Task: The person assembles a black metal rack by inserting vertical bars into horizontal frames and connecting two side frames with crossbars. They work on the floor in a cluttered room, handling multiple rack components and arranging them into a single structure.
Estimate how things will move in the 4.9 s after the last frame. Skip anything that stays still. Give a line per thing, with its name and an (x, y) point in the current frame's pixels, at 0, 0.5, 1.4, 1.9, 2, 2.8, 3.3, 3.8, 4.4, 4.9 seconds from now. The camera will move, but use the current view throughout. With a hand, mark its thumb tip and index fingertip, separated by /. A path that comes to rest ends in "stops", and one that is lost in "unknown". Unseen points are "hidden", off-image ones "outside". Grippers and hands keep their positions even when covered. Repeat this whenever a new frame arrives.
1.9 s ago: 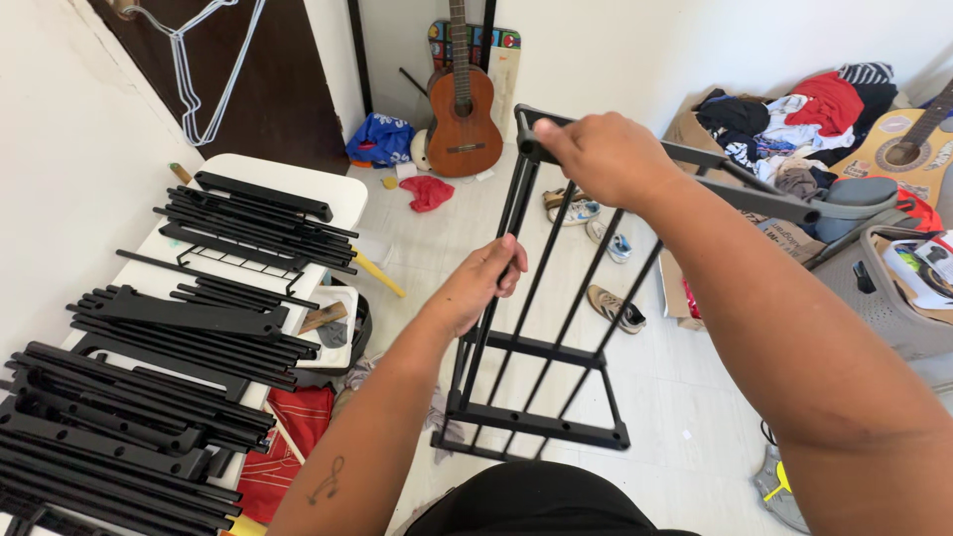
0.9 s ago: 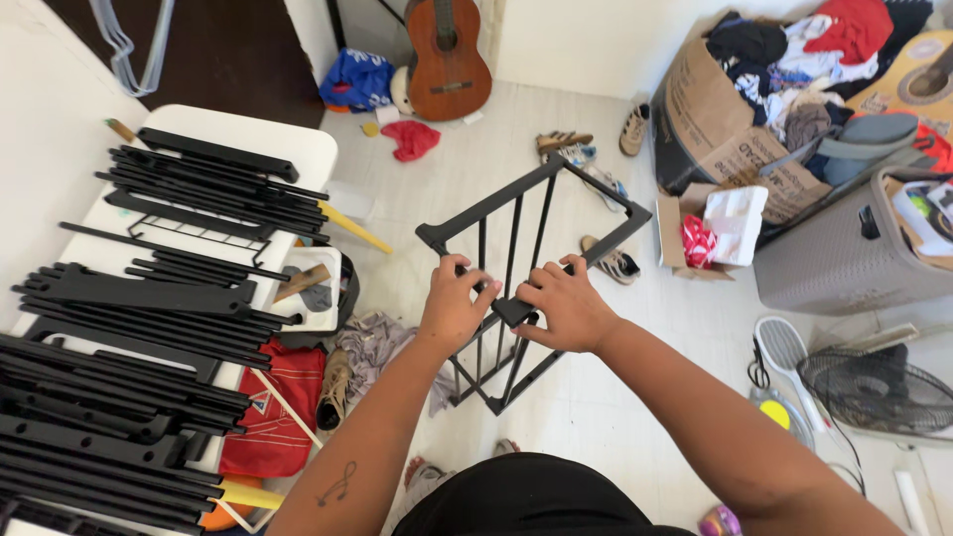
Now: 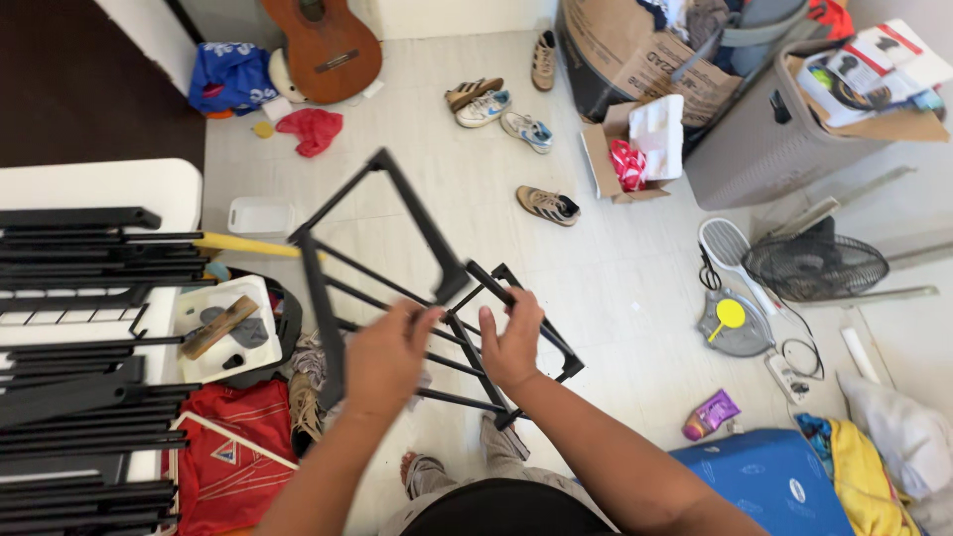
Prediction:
black metal rack frame: (424, 305) (466, 306) (462, 235) (446, 231) (440, 239) (328, 361) (236, 387) (266, 450) (268, 424) (249, 436)
black metal rod: (521, 316) (490, 267) (510, 157) (420, 275) (454, 224) (198, 159) outside outside outside outside
left hand: (439, 310)/(420, 318) (329, 262)/(336, 280) (320, 149)/(328, 204) (359, 195)/(359, 214) (370, 197)/(364, 217) (300, 307)/(302, 321) (256, 367)/(250, 370) (251, 419)/(241, 406) (351, 428)/(347, 399) (278, 444)/(276, 410)
right hand: (485, 310)/(503, 291) (435, 264)/(474, 289) (549, 193)/(575, 189) (495, 279)/(515, 280) (490, 257)/(518, 268) (356, 239)/(390, 245) outside outside (11, 494)/outside outside

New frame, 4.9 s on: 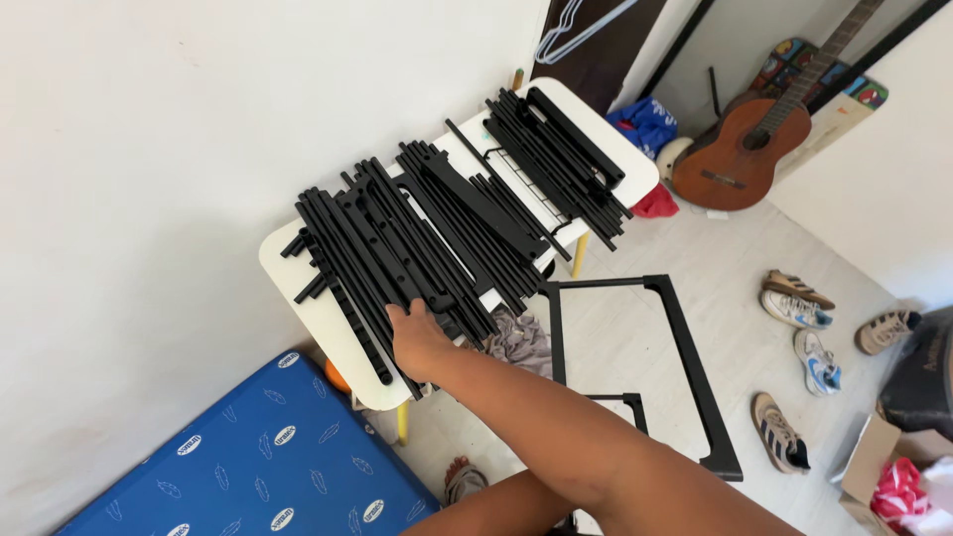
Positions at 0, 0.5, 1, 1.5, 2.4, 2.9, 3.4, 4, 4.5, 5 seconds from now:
black metal rack frame: (618, 395) (601, 362) (627, 368) (684, 352) (742, 359) (730, 358) (742, 367) (750, 377) (750, 373) (762, 400)
black metal rod: (365, 298) (374, 291) (400, 282) hidden hidden hidden hidden hidden hidden hidden
left hand: (645, 426)/(651, 400) (643, 407)/(648, 387) (675, 392)/(685, 381) (749, 394)/(766, 384) (742, 392)/(739, 425) (735, 389)/(707, 409) (703, 381)/(668, 380) (709, 363)/(670, 373) (702, 363)/(666, 369) (719, 334)/(695, 353)
right hand: (417, 353)/(394, 305) (411, 310)/(394, 291) (787, 405)/(784, 393) (766, 396)/(730, 387) (887, 405)/(838, 413) (816, 434)/(809, 435) (730, 432)/(740, 432) (701, 411)/(712, 443) (701, 414)/(712, 441) (748, 400)/(766, 422)

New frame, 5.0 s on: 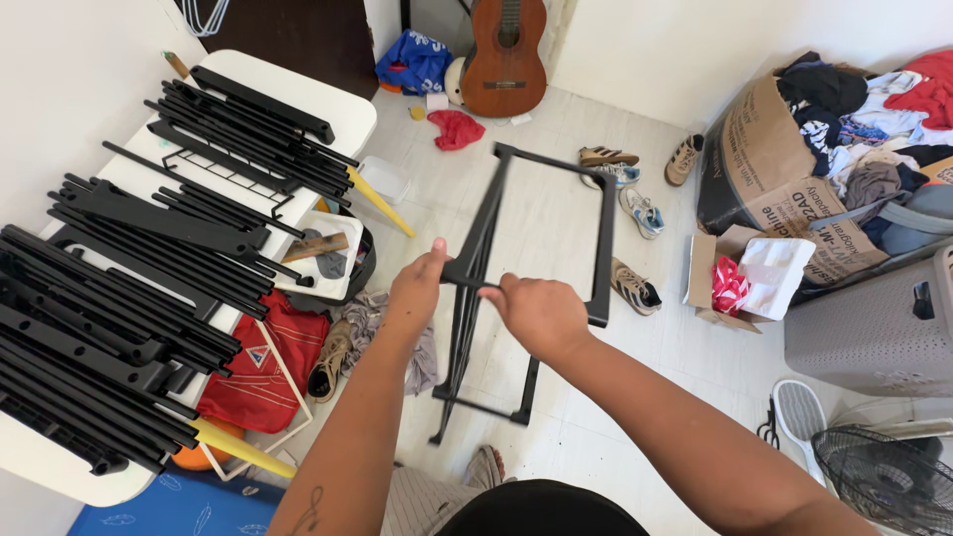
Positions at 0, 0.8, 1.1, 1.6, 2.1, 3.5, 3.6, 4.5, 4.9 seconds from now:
black metal rack frame: (506, 283) (547, 326) (547, 341) (554, 342) (560, 342) (529, 338) (530, 334) (524, 349) (520, 354)
left hand: (442, 244)/(453, 268) (483, 258)/(487, 274) (488, 265)/(488, 276) (488, 265)/(487, 277) (488, 254)/(494, 276) (491, 256)/(490, 270) (500, 259)/(500, 274) (492, 247)/(497, 269) (490, 250)/(494, 269)
right hand: (482, 294)/(515, 302) (495, 324)/(510, 343) (492, 331)/(504, 359) (489, 335)/(496, 359) (481, 337)/(491, 351) (496, 243)/(518, 257) (505, 244)/(523, 256) (503, 253)/(517, 259) (501, 258)/(519, 267)

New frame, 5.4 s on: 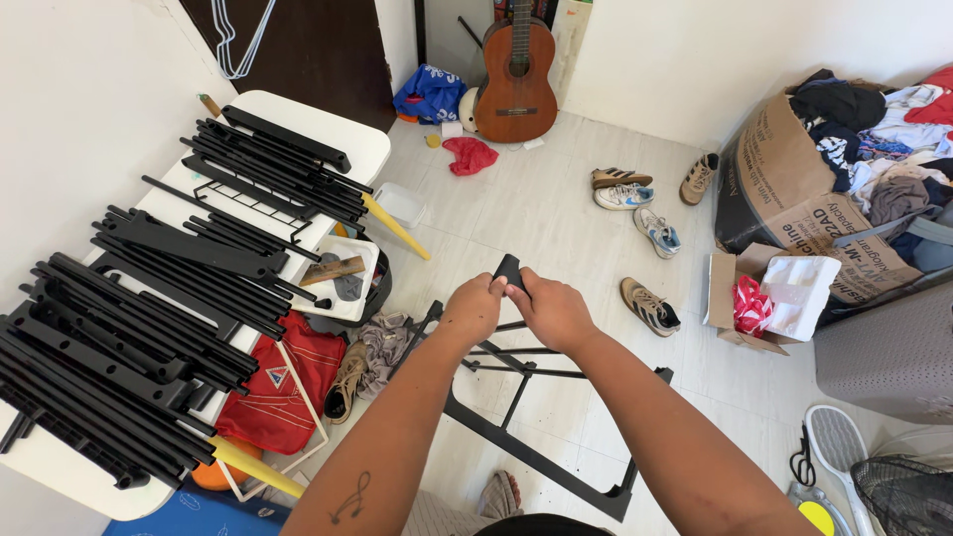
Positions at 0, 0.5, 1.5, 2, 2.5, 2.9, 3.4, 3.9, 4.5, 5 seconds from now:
black metal rack frame: (526, 384) (529, 382) (532, 372) (529, 368) (538, 347) (545, 345) (542, 340) (518, 320) stops
left hand: (500, 276)/(493, 297) (428, 298)/(440, 308) (486, 290)/(503, 302) (502, 272)/(515, 291) (496, 263)/(507, 275) (500, 272)/(494, 275) (474, 299)/(487, 311) (422, 372)/(428, 372) (431, 388)/(434, 394) (438, 407)/(442, 415)
right hand: (509, 290)/(527, 294) (530, 270)/(556, 245) (499, 269)/(525, 293) (518, 284)/(545, 254) (519, 359)/(527, 302) (523, 355)/(527, 295) (517, 345)/(523, 288) (498, 332)/(513, 274) (496, 318)/(513, 260) (497, 318)/(513, 259)

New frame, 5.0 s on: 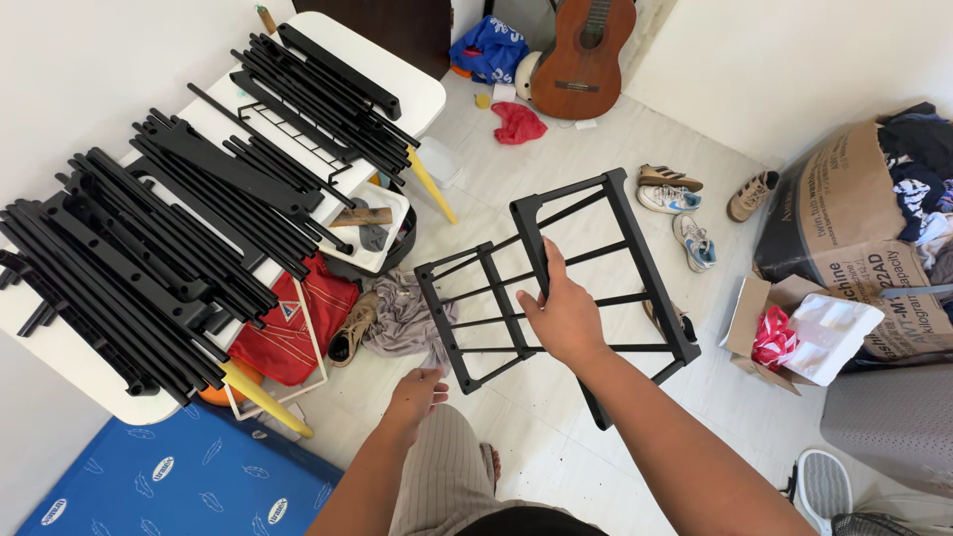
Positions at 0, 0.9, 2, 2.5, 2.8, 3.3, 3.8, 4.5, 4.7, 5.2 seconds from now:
black metal rack frame: (548, 298) (539, 291) (606, 344) (670, 387) (670, 397) (639, 395) (602, 365) (552, 344) (560, 350) (584, 373)
left hand: (439, 368)/(442, 377) (442, 351)/(442, 362) (442, 360)/(430, 360) (524, 389)/(497, 372) (539, 400)/(520, 393) (530, 380)/(516, 381) (551, 360)/(534, 357) (559, 368)/(536, 348) (572, 372)/(550, 357) (586, 398)/(570, 381)
right hand: (521, 297)/(552, 238) (528, 285)/(551, 247) (677, 371)/(748, 335) (769, 423)/(845, 373) (816, 430)/(871, 386) (835, 421)/(859, 407) (820, 434)/(855, 428) (601, 436)/(612, 428) (573, 417)/(581, 408) (562, 419)/(585, 400)

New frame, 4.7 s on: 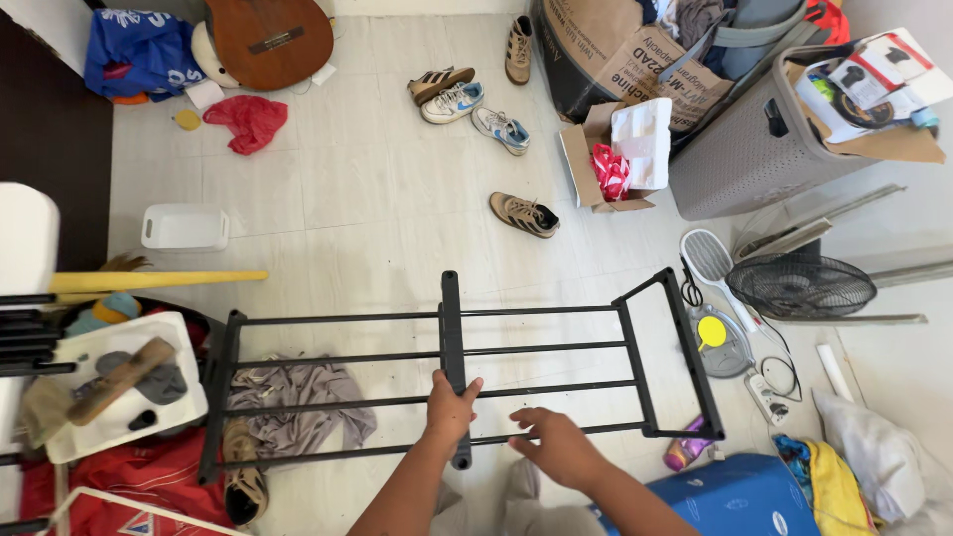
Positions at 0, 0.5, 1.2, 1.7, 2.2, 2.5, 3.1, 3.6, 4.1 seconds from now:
black metal rack frame: (454, 372) (496, 351) (475, 359) (475, 376) (485, 415) (488, 444) (495, 486) (491, 460) (482, 414)
left hand: (481, 379)/(453, 375) (514, 367)/(491, 359) (495, 370)/(480, 362) (490, 363)/(468, 355) (499, 409)/(481, 401) (502, 432)/(485, 425) (489, 472)/(470, 461) (491, 447)/(474, 437) (454, 421)/(448, 414)
right hand: (509, 439)/(511, 416) (506, 410)/(514, 371) (498, 402)/(487, 381) (488, 396)/(486, 371) (478, 434)/(491, 397) (482, 455)/(492, 424) (482, 498)/(487, 461) (465, 485)/(463, 459) (490, 432)/(497, 416)

